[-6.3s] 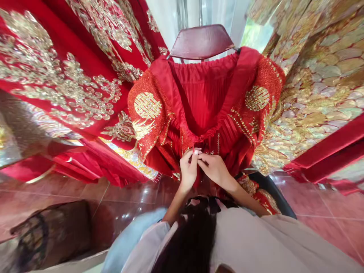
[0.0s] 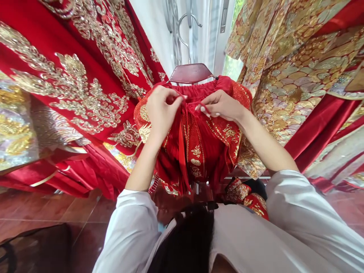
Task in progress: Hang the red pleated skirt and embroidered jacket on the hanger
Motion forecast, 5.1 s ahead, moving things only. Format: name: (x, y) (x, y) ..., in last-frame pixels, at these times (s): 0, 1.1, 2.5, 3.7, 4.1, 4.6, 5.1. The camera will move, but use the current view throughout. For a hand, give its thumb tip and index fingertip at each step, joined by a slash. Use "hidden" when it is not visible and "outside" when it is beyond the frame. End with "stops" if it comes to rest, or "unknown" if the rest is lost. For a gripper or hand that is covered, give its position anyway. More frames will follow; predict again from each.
red pleated skirt: (193, 136) (195, 132) (198, 130) (199, 132) (196, 138) (200, 129) (201, 124)
left hand: (180, 96)/(179, 99) (177, 108)/(176, 110) (159, 91)/(159, 93) (161, 86)/(151, 101) (159, 81)/(160, 89) (159, 86)/(156, 96) (205, 167)/(206, 165)
right hand: (197, 109)/(197, 113) (206, 103)/(205, 104) (251, 75)/(252, 88) (255, 78)/(252, 76) (226, 77)/(229, 87) (238, 83)/(233, 85) (236, 172)/(237, 168)

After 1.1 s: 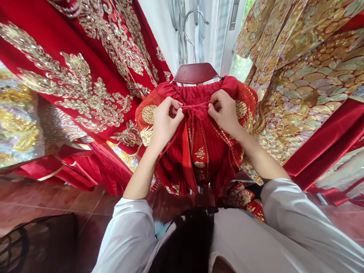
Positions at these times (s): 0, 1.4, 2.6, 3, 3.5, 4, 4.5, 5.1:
red pleated skirt: (196, 136) (200, 134) (201, 136) (197, 143) (202, 133) (204, 128) stops
red gold-embroidered jacket: (243, 200) (243, 200) (243, 200) (243, 200) (243, 200) (249, 217) (253, 220) (201, 187)
left hand: (179, 110)/(179, 112) (162, 92)/(162, 94) (163, 88)/(154, 102) (162, 82)/(163, 90) (163, 87)/(160, 97) (206, 170)/(208, 168) (239, 202)/(239, 199) (174, 173)/(177, 172)
right hand: (210, 105)/(209, 107) (259, 77)/(260, 91) (263, 81)/(260, 78) (232, 78)/(235, 89) (245, 86)/(240, 87) (239, 177)/(240, 173) (238, 182)/(245, 191) (208, 189)/(191, 182)

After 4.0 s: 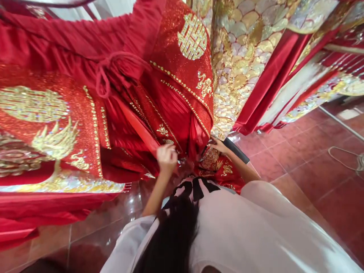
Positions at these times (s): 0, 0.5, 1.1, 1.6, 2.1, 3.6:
red gold-embroidered jacket: (221, 168) (223, 169) (173, 170) (111, 196) (42, 178) (75, 158)
left hand: (174, 150)/(176, 147) (211, 162)/(210, 160) (121, 182)/(126, 178) outside outside (54, 20)/(40, 34)
right hand: (207, 142)/(207, 137) (206, 147)/(214, 152) (173, 180)/(155, 177) (99, 178)/(98, 165) outside (95, 20)/(116, 42)

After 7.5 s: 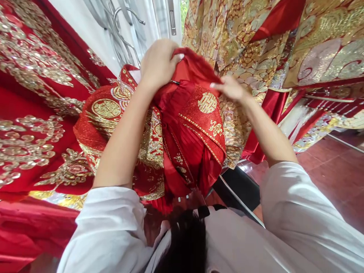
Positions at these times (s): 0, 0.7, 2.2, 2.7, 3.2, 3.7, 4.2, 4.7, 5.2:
red gold-embroidered jacket: (139, 129) (142, 131) (154, 134) (155, 130) (149, 130) (154, 132) (159, 128) (167, 139) (166, 138)
left hand: (181, 59)/(181, 65) (213, 108)/(222, 97) (184, 137)/(186, 134) (188, 117)/(189, 105) (200, 98)/(190, 88) (189, 96)/(182, 85) (192, 86)/(191, 78) (119, 93)/(119, 104) (105, 93)/(104, 115)
right hand: (212, 85)/(219, 88) (246, 78)/(260, 83) (206, 162)/(204, 158) unknown

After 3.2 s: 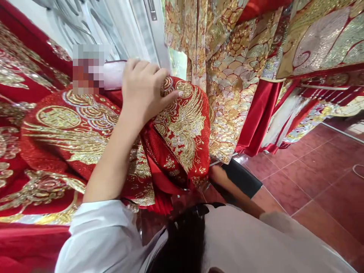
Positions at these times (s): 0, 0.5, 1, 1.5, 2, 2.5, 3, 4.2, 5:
red gold-embroidered jacket: (131, 133) (138, 134) (140, 132) (152, 143) (149, 143) (151, 144) (150, 139) (158, 137) (150, 146)
left hand: (183, 94)/(172, 83) (172, 92)/(163, 80) (171, 81)/(169, 71) (80, 94)/(88, 106) (59, 95)/(66, 122) (73, 99)/(87, 120) (109, 127)/(70, 106) (175, 173)/(178, 166) (69, 60)/(65, 84)
right hand: (207, 166)/(207, 171) (203, 127)/(207, 129) (223, 150)/(232, 152) (158, 92)/(163, 85) (143, 76)/(147, 75) (177, 83)/(176, 93) (182, 104)/(184, 84) (159, 158)/(166, 157) (118, 37)/(152, 63)

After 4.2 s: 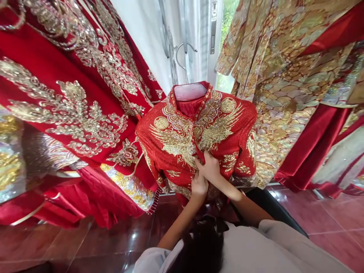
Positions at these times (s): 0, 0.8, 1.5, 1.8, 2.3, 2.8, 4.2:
red gold-embroidered jacket: (196, 140) (195, 144) (195, 135) (195, 134) stops
left hand: (203, 177)/(206, 171) (169, 81)/(164, 94) (168, 113)/(152, 104) (191, 164)/(178, 156) (204, 179)/(202, 170) unknown
right hand: (195, 157)/(200, 159) (201, 69)/(215, 84) (214, 106)/(213, 90) (209, 159)/(212, 147) (205, 165)/(201, 157) (215, 185)/(215, 183) (212, 194)/(214, 188)

